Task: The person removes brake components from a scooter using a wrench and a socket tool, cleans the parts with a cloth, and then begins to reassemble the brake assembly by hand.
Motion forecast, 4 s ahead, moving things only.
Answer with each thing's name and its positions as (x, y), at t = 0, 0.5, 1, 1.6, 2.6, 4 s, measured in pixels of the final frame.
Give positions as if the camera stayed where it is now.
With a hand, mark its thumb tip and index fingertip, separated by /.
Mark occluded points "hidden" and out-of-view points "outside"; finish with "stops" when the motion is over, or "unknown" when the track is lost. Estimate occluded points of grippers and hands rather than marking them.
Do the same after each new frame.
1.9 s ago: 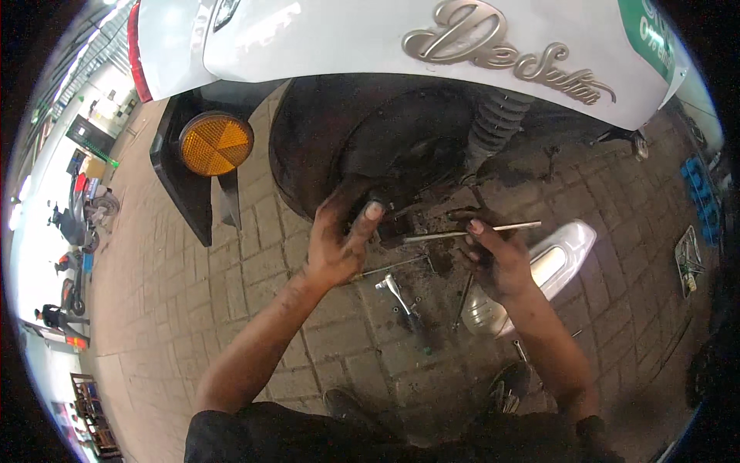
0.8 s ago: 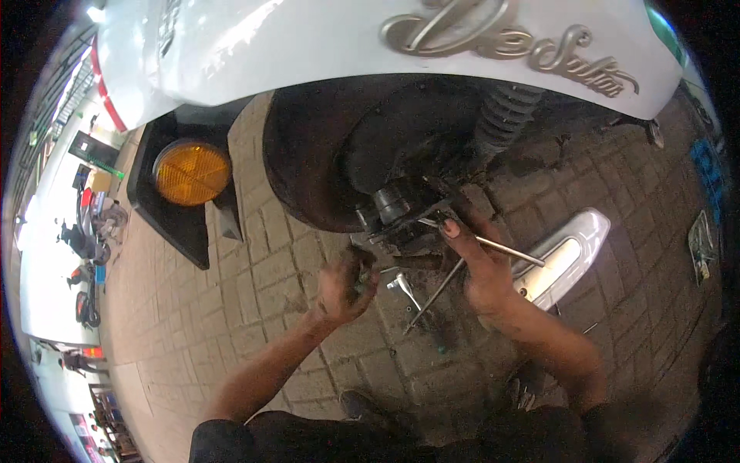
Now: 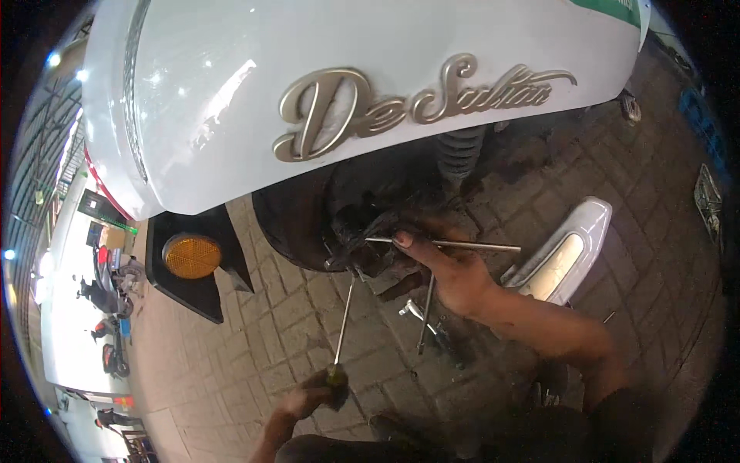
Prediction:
T-handle socket wrench: (429, 295) (425, 297) (428, 302) (428, 317) (423, 322) (423, 288)
long screwdriver with yellow-black handle: (342, 333) (300, 330) (330, 327) (330, 324) (363, 343) (388, 316)
black brake caliper: (361, 235) (361, 228) (363, 217) (367, 211) (371, 219) (374, 224)
left hand: (338, 385)/(345, 381) (300, 383)/(300, 386) (312, 384)/(312, 386) (325, 381)/(332, 383) (382, 373)/(422, 360) (397, 349)/(397, 328)
right hand: (407, 231)/(395, 236) (405, 218)/(399, 214) (416, 216)/(398, 210) (417, 228)/(412, 210) (428, 237)/(411, 231) (390, 410)/(406, 334)

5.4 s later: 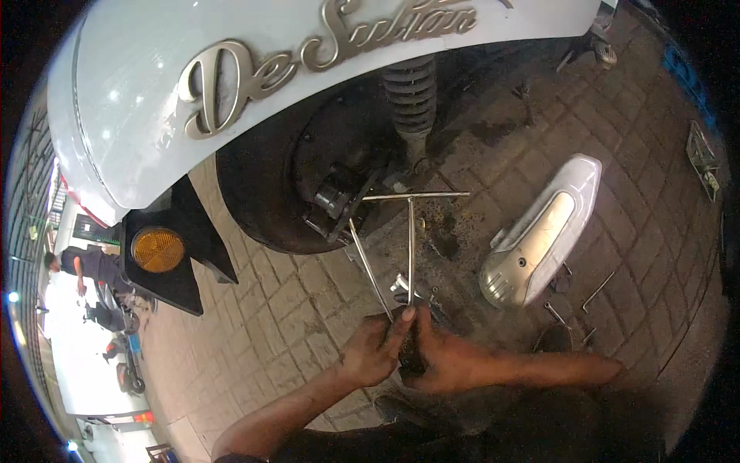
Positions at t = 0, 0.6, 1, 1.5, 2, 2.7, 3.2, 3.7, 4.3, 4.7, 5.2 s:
T-handle socket wrench: (412, 255) (405, 249) (410, 254) (420, 248) (414, 246) (399, 240) (416, 233) (405, 235) (403, 246) (408, 250) (420, 222)
long screwdriver with yellow-black handle: (382, 299) (385, 291) (408, 294) (426, 286) (422, 281) (414, 271) (428, 263) (409, 266) (450, 286) (469, 341) (482, 384)
black brake caliper: (339, 203) (343, 212) (364, 214) (375, 208) (370, 198) (361, 190) (391, 178) (376, 177) (409, 181) (403, 206) (403, 206)
left hand: (409, 334)/(405, 307) (415, 341)/(413, 301) (423, 315)/(423, 313) (437, 314)/(446, 310) (424, 305)/(442, 312) (424, 297)/(431, 311) (434, 293)/(436, 301) (425, 304)/(423, 294) (400, 293)/(402, 278) (399, 294)/(400, 295) (398, 285)/(396, 279)
right hand: (405, 379)/(424, 302) (416, 372)/(428, 300) (432, 370)/(445, 295) (445, 368)/(453, 293) (439, 364)/(448, 284) (425, 354)/(425, 286) (434, 343)/(425, 292) (417, 340)/(408, 303) (438, 370)/(428, 319) (466, 383)/(447, 367) (554, 317)/(560, 294)

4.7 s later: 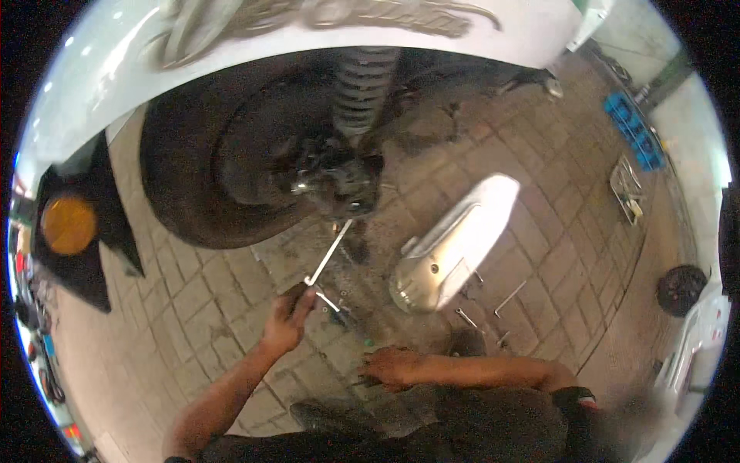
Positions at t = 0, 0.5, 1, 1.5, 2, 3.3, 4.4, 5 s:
T-handle socket wrench: (332, 249) (343, 221) (329, 216) (329, 216) (329, 216) (329, 216) (387, 336) (353, 353)
long screwdriver with yellow-black handle: (384, 350) (397, 388) stops
small clear plastic bag: hidden hidden hidden hidden (547, 49) (547, 55) (371, 318) (366, 292)
left hand: (313, 295)/(314, 296) (311, 286)/(309, 279) (317, 337)/(315, 326) (356, 305)/(346, 281) (370, 313)/(367, 299) (361, 253)/(366, 219) (383, 330)/(388, 316) (377, 312)/(365, 273)
right hand: (383, 387)/(362, 371) (470, 322)/(475, 301) (489, 401)/(500, 382) (469, 267)/(492, 265) (461, 256)/(476, 261) (552, 65)/(563, 50) (407, 330)/(388, 296) (379, 292)/(384, 275)

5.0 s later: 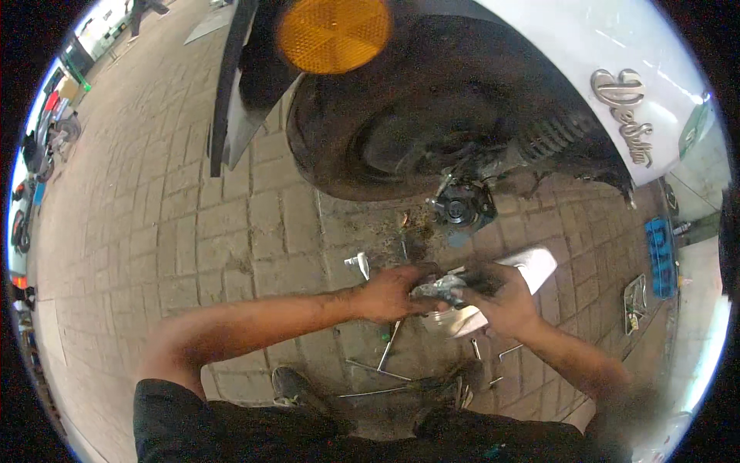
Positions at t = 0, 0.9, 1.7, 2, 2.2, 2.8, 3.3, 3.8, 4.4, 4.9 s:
small clear plastic bag: (442, 289) (459, 310) (437, 301) (428, 280) (430, 285) (434, 277) (445, 279) (448, 291) (443, 287) (441, 301)
dark brake pads: hidden hidden hidden hidden hidden (472, 314) (465, 291) (468, 285) (490, 284) (482, 293)
left hand: (444, 311)/(434, 274) (462, 327)/(470, 296) (431, 293)/(431, 269) (405, 289)/(414, 249) (402, 297)/(421, 255) (407, 283)/(417, 241) (426, 267)/(426, 265) (436, 278)/(431, 274) (433, 308)/(426, 272) (431, 319)/(427, 294)
right hand: (459, 293)/(462, 282) (467, 327)/(475, 299) (445, 320)/(446, 305) (462, 298)/(472, 270) (457, 301)/(470, 274) (461, 331)/(466, 311) (463, 301)/(471, 285) (476, 288)/(474, 274) (481, 293)/(475, 275) (465, 302)/(460, 296)

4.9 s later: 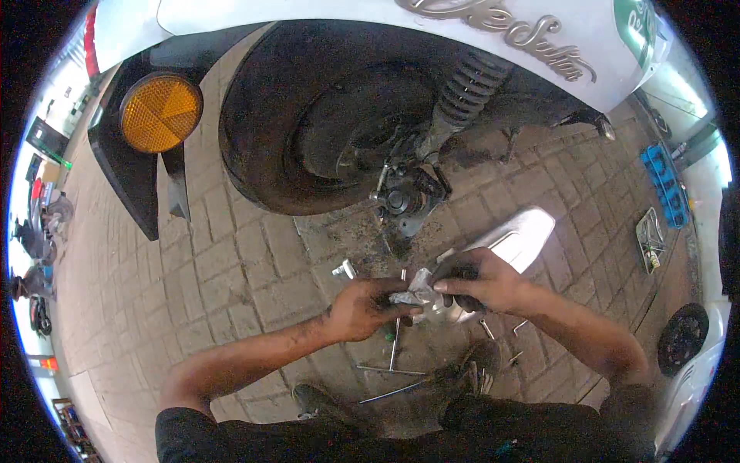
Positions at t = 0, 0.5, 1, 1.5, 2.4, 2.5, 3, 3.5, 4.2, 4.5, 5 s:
black brake caliper: (406, 196) (406, 196) (406, 196) (406, 196) (404, 191) (404, 190) (386, 193) (391, 195) (399, 193) stops
small clear plastic bag: (416, 293) (421, 307) (417, 340) (426, 353) (447, 343) stops
dark brake pads: (458, 275) (455, 293) (449, 319) (444, 325) (525, 276) (533, 293) (497, 316) (496, 317) (495, 320) (497, 198) (450, 165)
silver bolt pin: (487, 330) (487, 330) (487, 330) (487, 330) (487, 330) (487, 330) (487, 330) (488, 302) (487, 233) (482, 185) (432, 151)
left hand: (413, 313)/(406, 288) (411, 316)/(408, 304) (412, 349)/(414, 327) (396, 362)/(397, 348) (425, 213)/(377, 156) (425, 210)/(378, 156) (401, 208)/(366, 156) (401, 215)/(372, 167) (410, 219)/(380, 165) (400, 219)/(371, 160) (403, 213)/(383, 156)
right hand: (439, 289)/(438, 283) (436, 316)/(439, 306) (433, 330)/(434, 328) (440, 340)/(438, 327) (521, 291)/(522, 280) (532, 306)/(533, 296) (492, 327)/(498, 317) (485, 333)/(493, 322) (490, 331)/(488, 314) (475, 203)/(477, 189) (436, 172)/(431, 148)

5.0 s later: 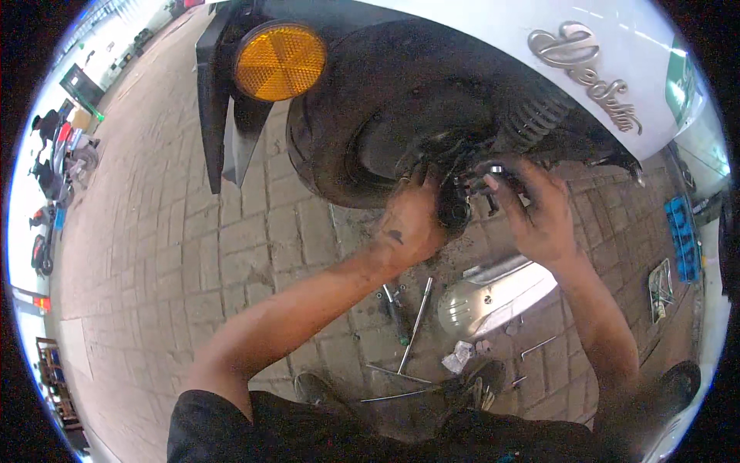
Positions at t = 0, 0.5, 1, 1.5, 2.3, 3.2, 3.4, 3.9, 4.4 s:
black brake caliper: (451, 205) (448, 206) (447, 203) (454, 202) (456, 212) (442, 206) (434, 200) stops
dark brake pads: (509, 185) (487, 203) (482, 202) (487, 203) (494, 205) (506, 197) (500, 206) (489, 211) (484, 210)
silver bolt pin: (494, 169) (468, 189) (479, 194) (480, 195) (481, 197) (479, 193) (477, 195) (470, 192) (462, 189)
left hand: (450, 223)/(441, 166) (451, 220)/(442, 165) (455, 219)/(437, 167) (460, 225)/(447, 168) (443, 233)/(442, 191) (424, 206)/(449, 175) (421, 206)/(445, 172) (423, 217)/(448, 171) (428, 213)/(454, 168)
right hand: (495, 189)/(494, 166) (477, 205)/(474, 180) (476, 203)/(472, 178) (471, 204)/(464, 186) (492, 210)/(486, 187) (491, 200)/(495, 176) (492, 212)/(493, 184) (492, 224)/(483, 198) (484, 219)/(475, 197)

